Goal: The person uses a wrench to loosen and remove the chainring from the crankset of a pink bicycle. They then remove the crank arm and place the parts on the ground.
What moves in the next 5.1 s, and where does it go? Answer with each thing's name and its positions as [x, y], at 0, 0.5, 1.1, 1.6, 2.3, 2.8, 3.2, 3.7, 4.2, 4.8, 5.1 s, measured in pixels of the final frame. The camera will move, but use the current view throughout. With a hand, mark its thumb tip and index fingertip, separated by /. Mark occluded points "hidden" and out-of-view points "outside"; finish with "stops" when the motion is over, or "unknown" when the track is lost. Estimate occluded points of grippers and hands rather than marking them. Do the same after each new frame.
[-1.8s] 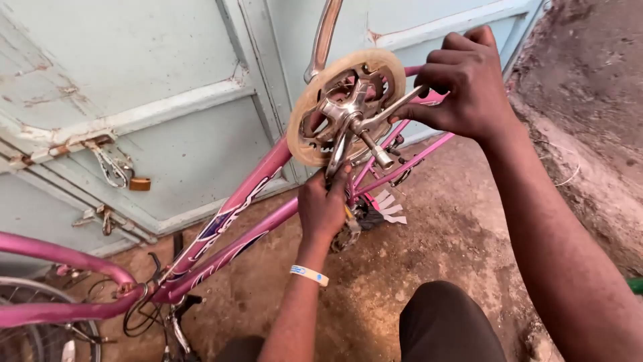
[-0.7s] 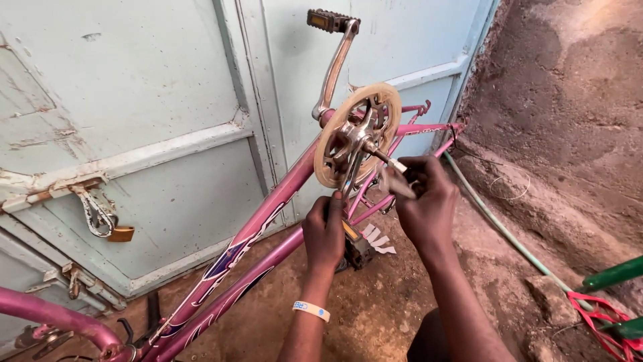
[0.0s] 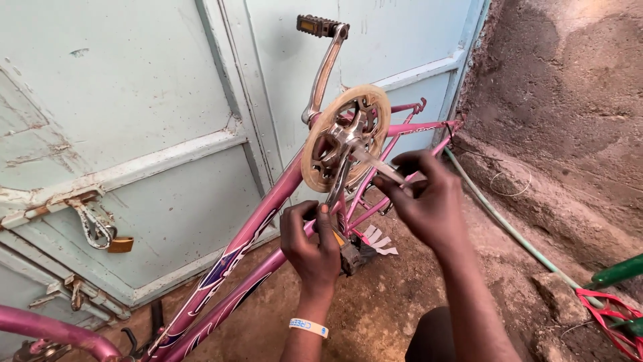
silver combination wrench: [394, 175] [399, 178] [414, 165] [413, 170] [408, 166] [403, 173] [404, 172] [392, 180] [403, 161] [399, 169] [408, 166]
left hand: [320, 205]/[317, 204] [374, 164]/[389, 161] [378, 154]/[381, 151] [379, 163]/[374, 154] [370, 159]/[371, 162] [379, 160]/[368, 152] [383, 153]/[368, 154] [374, 155]/[364, 158] [369, 156]/[371, 157] [385, 153]/[372, 158] [385, 150]/[374, 156]
right hand: [375, 186]/[392, 164] [383, 162]/[387, 175] [401, 151]/[390, 181] [398, 155]/[379, 188] [392, 147]/[382, 184] [389, 159]/[384, 183] [383, 160]/[389, 172] [376, 167]/[389, 167] [385, 147]/[376, 185] [376, 162]/[385, 170] [381, 152]/[385, 172]

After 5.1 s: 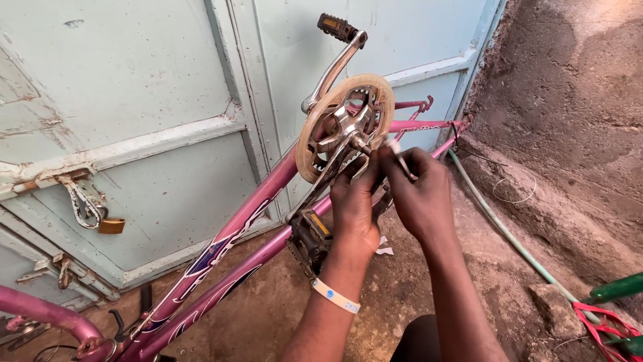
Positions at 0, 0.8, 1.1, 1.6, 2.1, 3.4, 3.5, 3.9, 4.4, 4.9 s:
silver combination wrench: [406, 168] [414, 145] [440, 158] [425, 64] [381, 205] [404, 163] [418, 153] [431, 73] [405, 119] [410, 132]
metal crank puller tool: [364, 147] [375, 156] [375, 156] [376, 160] [374, 157] [374, 157] [374, 157] [378, 159] [382, 156] [372, 154]
left hand: [383, 150]/[372, 155] [379, 165]/[360, 151] [325, 193]/[296, 187] [343, 192]/[344, 212] [357, 180]/[362, 197] [345, 193]/[339, 215] [346, 194]/[339, 217] [337, 193]/[334, 219] [333, 195]/[330, 198] [326, 190]/[328, 209]
right hand: [379, 151]/[382, 172] [411, 138]/[395, 169] [406, 152]/[406, 154] [396, 148]/[393, 146] [379, 209]/[378, 221] [403, 163]/[399, 180] [414, 157]/[414, 166] [391, 155]/[407, 136] [402, 140]/[431, 112] [394, 149]/[409, 134]

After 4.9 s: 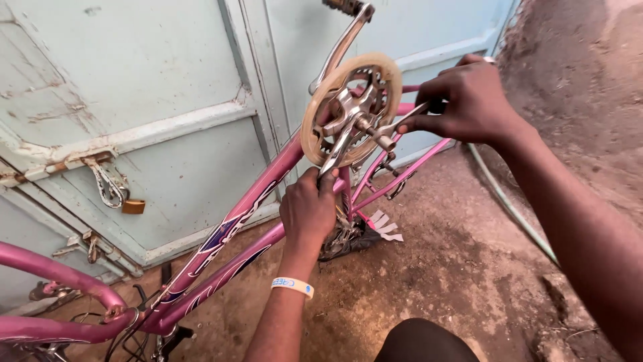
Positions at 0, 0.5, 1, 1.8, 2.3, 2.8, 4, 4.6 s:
silver combination wrench: [417, 112] [419, 124] [418, 136] [450, 204] [430, 176] [415, 164] [425, 139] [432, 159]
chainring with crank arm and pedal: [352, 113] [353, 113] [355, 130] [379, 145] [365, 131] [366, 145] [360, 126] [364, 138]
metal crank puller tool: [377, 135] [378, 136] [378, 146] [414, 223] [401, 195] [397, 180] [385, 151] [393, 175]
left hand: [331, 172]/[333, 191] [320, 178]/[317, 181] [326, 170]/[311, 179] [337, 169]/[331, 167] [324, 147]/[320, 150] [335, 163]/[328, 159] [314, 160]/[307, 165] [317, 170]/[304, 167]
right hand: [400, 129]/[417, 114] [424, 136]/[443, 133] [430, 133]/[439, 128] [477, 191]/[483, 187] [446, 164]/[454, 160] [407, 155]/[422, 152] [444, 144]/[453, 133] [436, 156]/[473, 144]

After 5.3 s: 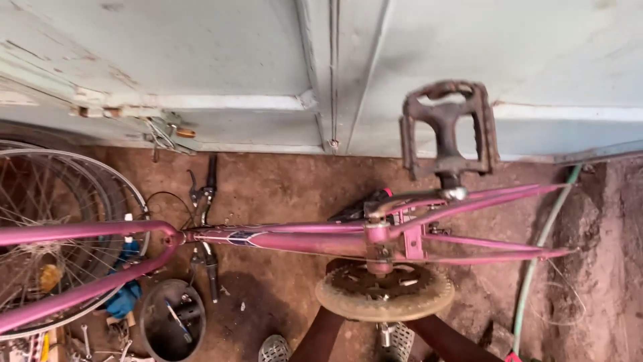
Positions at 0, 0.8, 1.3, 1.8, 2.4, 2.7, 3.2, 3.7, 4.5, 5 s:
silver combination wrench: [439, 329] [440, 353] [436, 341] [417, 325] [448, 326] [420, 337] [404, 333] [402, 348] [414, 360] outside
chainring with crank arm and pedal: [385, 292] [396, 292] [395, 294] [389, 271] [387, 275] [389, 286] [386, 286] [386, 296] [388, 325] outside
metal crank puller tool: [385, 335] [399, 338] [396, 320] [392, 313] [388, 309] [390, 309] [389, 316] [387, 320] [388, 349] hidden
left hand: [364, 276]/[364, 256] [342, 322]/[323, 317] [351, 323]/[332, 326] [342, 287]/[327, 282] [342, 290]/[333, 275] [327, 305]/[322, 293] [327, 314]/[317, 300] [321, 327]/[319, 313] outside outside
right hand: [383, 298]/[386, 293] outside [435, 353]/outside [422, 335]/[416, 340] [429, 335]/[421, 327] [392, 331]/[398, 328] [396, 318]/[386, 326] [398, 324]/[391, 338] [397, 343]/[394, 360] unknown

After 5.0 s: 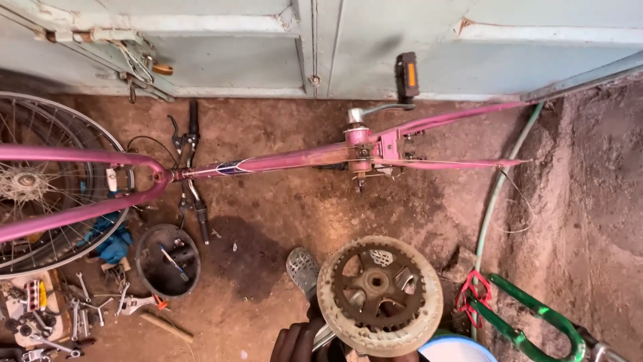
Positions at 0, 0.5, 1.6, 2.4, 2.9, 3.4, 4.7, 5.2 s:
silver combination wrench: [404, 282] [420, 305] hidden hidden hidden hidden hidden hidden
chainring with crank arm and pedal: [379, 294] [364, 308] hidden hidden hidden hidden hidden hidden
left hand: [322, 345]/[329, 327] [330, 347]/[328, 353] unknown

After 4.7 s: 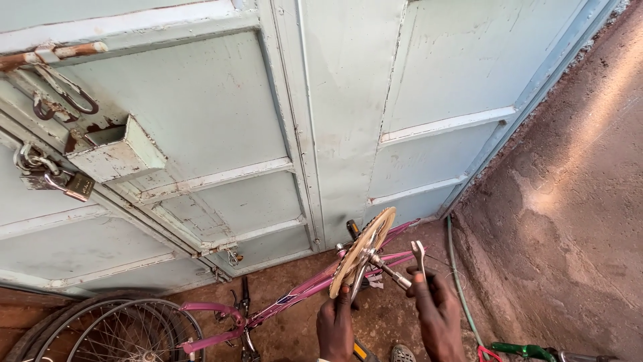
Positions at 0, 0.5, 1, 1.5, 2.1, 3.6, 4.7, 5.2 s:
silver combination wrench: [421, 265] [390, 272] [380, 289] [394, 288] [416, 291] [446, 315] [454, 294] [380, 294]
chainring with crank arm and pedal: [363, 252] [355, 247] [363, 254] [373, 263] [385, 266] [434, 294] [363, 265] [358, 256]
metal crank puller tool: [392, 274] [383, 253] [393, 262] [402, 276] [411, 259] [465, 299] [393, 276] [393, 261]
left hand: [343, 284]/[360, 310] [362, 293]/[365, 311] [369, 304]/[370, 321] [375, 318]/[370, 329] [405, 308]/[406, 324] [433, 314]/[443, 337] [357, 297]/[363, 323] [354, 290]/[366, 326]
right hand: [421, 278]/[407, 276] [394, 279]/[387, 285] [385, 290]/[380, 303] [397, 289]/[388, 292] [413, 291]/[412, 301] [445, 310]/[447, 324] [460, 289]/[449, 307] [390, 299]/[386, 325]

